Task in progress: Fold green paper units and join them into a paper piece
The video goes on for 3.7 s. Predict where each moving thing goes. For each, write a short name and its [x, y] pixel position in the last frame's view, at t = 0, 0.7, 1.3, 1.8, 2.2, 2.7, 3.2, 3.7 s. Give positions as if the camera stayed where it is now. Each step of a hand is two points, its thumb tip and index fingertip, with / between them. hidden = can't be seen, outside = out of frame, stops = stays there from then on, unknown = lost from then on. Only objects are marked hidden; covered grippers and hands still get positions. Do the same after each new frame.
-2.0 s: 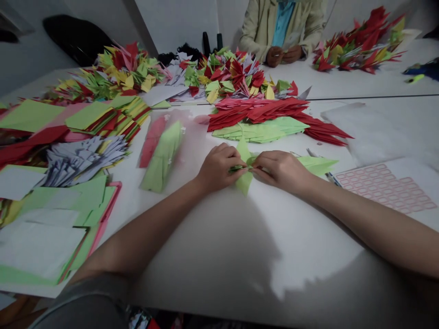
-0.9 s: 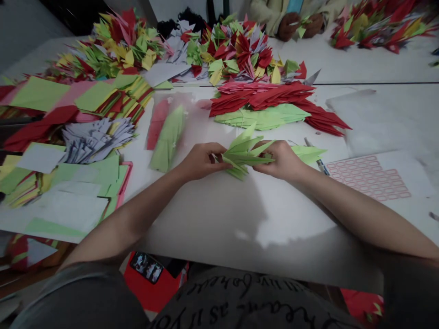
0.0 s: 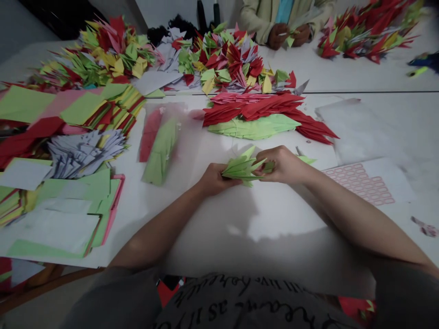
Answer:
left hand: [242, 184]/[238, 179] [241, 183]/[238, 180] [241, 182]/[236, 181] [241, 182]/[236, 181] [239, 179]/[236, 179] [240, 179]/[236, 181] [241, 175]/[236, 175] [240, 175]/[231, 178]
right hand: [259, 175]/[257, 174] [250, 177]/[247, 175] [257, 170]/[255, 169] [267, 167]/[268, 166] [261, 174]/[258, 169] [248, 178]/[245, 177] [251, 174]/[246, 175] [250, 174]/[247, 173]

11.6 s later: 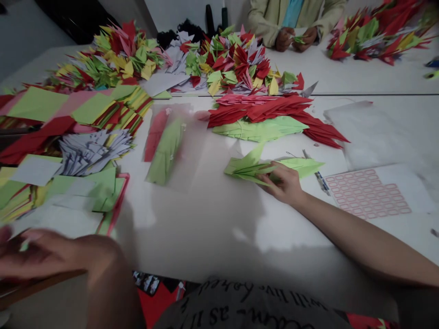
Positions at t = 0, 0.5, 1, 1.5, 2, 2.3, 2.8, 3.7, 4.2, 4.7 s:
green folded paper piece: [248, 168] [246, 177] [244, 180] [241, 183] [236, 193] [236, 185] [239, 184] [248, 184] [246, 184] [249, 189]
right hand: [260, 178]/[259, 180] [257, 185]/[257, 184] [252, 191]/[251, 189] [271, 181]/[268, 180] [248, 197]/[246, 190] [256, 188]/[258, 194] [264, 188]/[261, 180] [251, 190]/[252, 186] [255, 189]/[250, 187] [248, 192]/[246, 189]

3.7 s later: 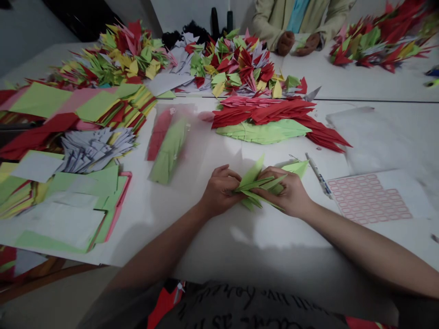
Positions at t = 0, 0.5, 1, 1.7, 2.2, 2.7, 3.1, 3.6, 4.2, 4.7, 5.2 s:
green folded paper piece: [252, 186] [250, 185] [253, 190] [255, 189] [254, 189] [242, 172] [243, 170] [246, 178] [246, 178] [244, 179] [243, 174]
left hand: [249, 193]/[242, 195] [249, 192]/[240, 194] [248, 193]/[241, 197] [251, 194]/[241, 200] [247, 190]/[243, 193] [237, 177]/[239, 171] [233, 172]/[237, 162] [245, 179]/[245, 178] [245, 179]/[244, 178] [247, 181]/[246, 178] [237, 175]/[236, 174]
right hand: [255, 191]/[257, 188] [260, 190]/[255, 188] [253, 193]/[251, 190] [255, 193]/[253, 194] [253, 192]/[252, 192] [265, 173]/[263, 170] [266, 172]/[262, 169] [257, 180]/[253, 178] [259, 179]/[258, 176] [258, 181]/[256, 179] [264, 178]/[261, 176]

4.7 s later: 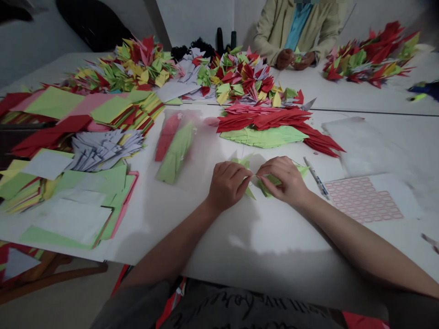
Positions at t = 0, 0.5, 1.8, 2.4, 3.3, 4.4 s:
left hand: [251, 179]/[250, 176] [241, 173]/[241, 172] [239, 175]/[240, 173] [243, 179]/[245, 174] [226, 181]/[227, 181] [246, 178]/[245, 177]

